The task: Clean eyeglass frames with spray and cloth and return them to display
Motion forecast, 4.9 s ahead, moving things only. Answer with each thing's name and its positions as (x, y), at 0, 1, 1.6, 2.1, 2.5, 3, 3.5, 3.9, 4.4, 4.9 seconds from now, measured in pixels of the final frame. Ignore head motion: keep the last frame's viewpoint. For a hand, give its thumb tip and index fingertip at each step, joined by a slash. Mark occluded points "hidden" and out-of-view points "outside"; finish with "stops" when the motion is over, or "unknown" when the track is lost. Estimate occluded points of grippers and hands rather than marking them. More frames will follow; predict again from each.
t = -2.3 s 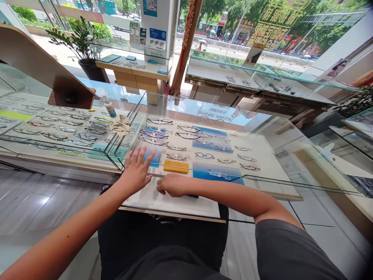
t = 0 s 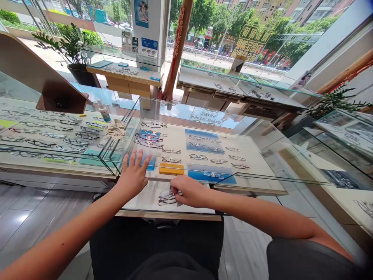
thin metal eyeglasses: (168, 201) (172, 138) (170, 135) (170, 142) (170, 140) (171, 138) (171, 141) stops
thin metal eyeglasses: (168, 196) (172, 136) (170, 134) (170, 140) (170, 139) (171, 137) (172, 138) (173, 138) (175, 135) (174, 133)
right hand: (178, 194)/(177, 194) (175, 138)/(173, 139) (173, 135)/(171, 135) (174, 143)/(172, 143) (173, 141)/(173, 143) (175, 139)/(173, 141) (174, 141)/(173, 144) (175, 141)/(174, 144) (177, 139)/(175, 140) (177, 138)/(174, 139)

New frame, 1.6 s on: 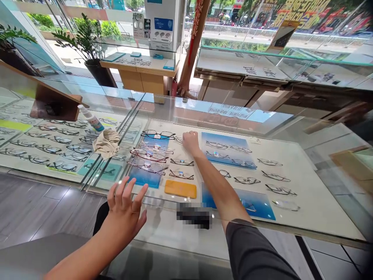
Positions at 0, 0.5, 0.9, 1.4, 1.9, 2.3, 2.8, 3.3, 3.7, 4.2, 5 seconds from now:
thin metal eyeglasses: (181, 142) (180, 151) (181, 150) (181, 146) (182, 151) stops
thin metal eyeglasses: (181, 140) (180, 147) (181, 146) (181, 143) (183, 145) (184, 145) (187, 141) stops
right hand: (185, 140)/(183, 140) (186, 150)/(183, 150) (185, 148)/(185, 150) (187, 145)/(185, 147) (186, 149)/(185, 151) (187, 148)/(186, 151) (190, 146)/(188, 146) (190, 144)/(186, 144) (187, 143)/(184, 143) (185, 149)/(184, 151) (172, 156)/(167, 155)

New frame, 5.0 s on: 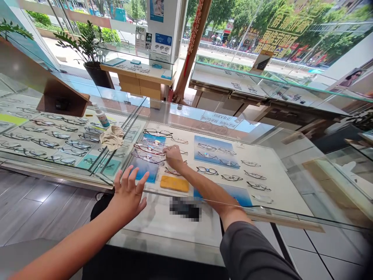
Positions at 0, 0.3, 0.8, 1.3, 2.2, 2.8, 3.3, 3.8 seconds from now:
purple-rimmed eyeglasses: (148, 158) (148, 158) (148, 158) (153, 159) (148, 198) (153, 199) (149, 167) (147, 172)
red-rimmed eyeglasses: (149, 151) (149, 151) (149, 151) (153, 153) (149, 195) (154, 197) (149, 163) (148, 167)
left hand: (146, 194)/(148, 174) (145, 192)/(148, 172) (141, 182)/(143, 171) (145, 158)/(145, 155) (137, 198)/(136, 202) (147, 196)/(148, 198) (143, 167)/(143, 168) (141, 172)/(142, 172)

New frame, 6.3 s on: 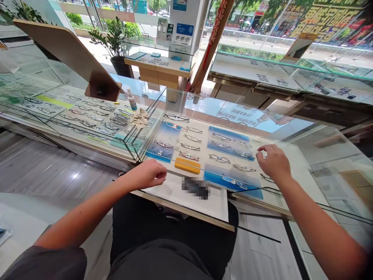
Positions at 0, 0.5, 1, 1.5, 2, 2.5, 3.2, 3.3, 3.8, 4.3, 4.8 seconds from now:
pale pink-rimmed eyeglasses: (174, 126) (174, 126) (170, 122) (165, 131) (167, 178) (165, 147) (165, 130) (164, 134) stops
black-rimmed eyeglasses: (177, 118) (177, 118) (171, 118) (165, 128) (166, 174) (164, 143) (165, 127) (164, 131) (163, 133) (164, 131) (164, 128)
left hand: (162, 179)/(158, 184) (149, 166)/(147, 170) (147, 159)/(143, 150) (143, 158)/(134, 147) (144, 159)/(132, 144) (147, 158)/(132, 144) (156, 160)/(144, 145) stops
right hand: (258, 151)/(257, 151) (180, 126)/(182, 123) (176, 124)/(175, 122) (173, 133)/(172, 131) (174, 180)/(173, 180) (169, 148)/(168, 149) (170, 131)/(169, 131) (168, 134)/(167, 134) (166, 135)/(166, 137) (171, 132)/(168, 133) (171, 130)/(168, 131)

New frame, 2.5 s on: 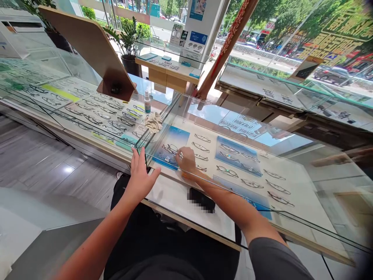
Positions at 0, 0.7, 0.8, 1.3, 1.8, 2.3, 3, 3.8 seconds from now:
pale pink-rimmed eyeglasses: (174, 152) (174, 135) (173, 139) stops
black-rimmed eyeglasses: (174, 149) (175, 131) (173, 135) (172, 137) (173, 136) (174, 133) (174, 132) (179, 132)
left hand: (159, 165)/(143, 147) (168, 168)/(155, 150) (168, 167)/(155, 150) (168, 168)/(156, 150) (168, 169)/(156, 150) (167, 168)/(156, 152) (166, 169)/(157, 152) (159, 165)/(153, 154)
right hand: (178, 155)/(177, 155) (178, 136)/(177, 136) (176, 139)/(175, 139) (174, 140)/(174, 141) (179, 137)/(176, 138) (180, 135)/(176, 135) (175, 140)/(174, 142) (157, 152)/(155, 151)

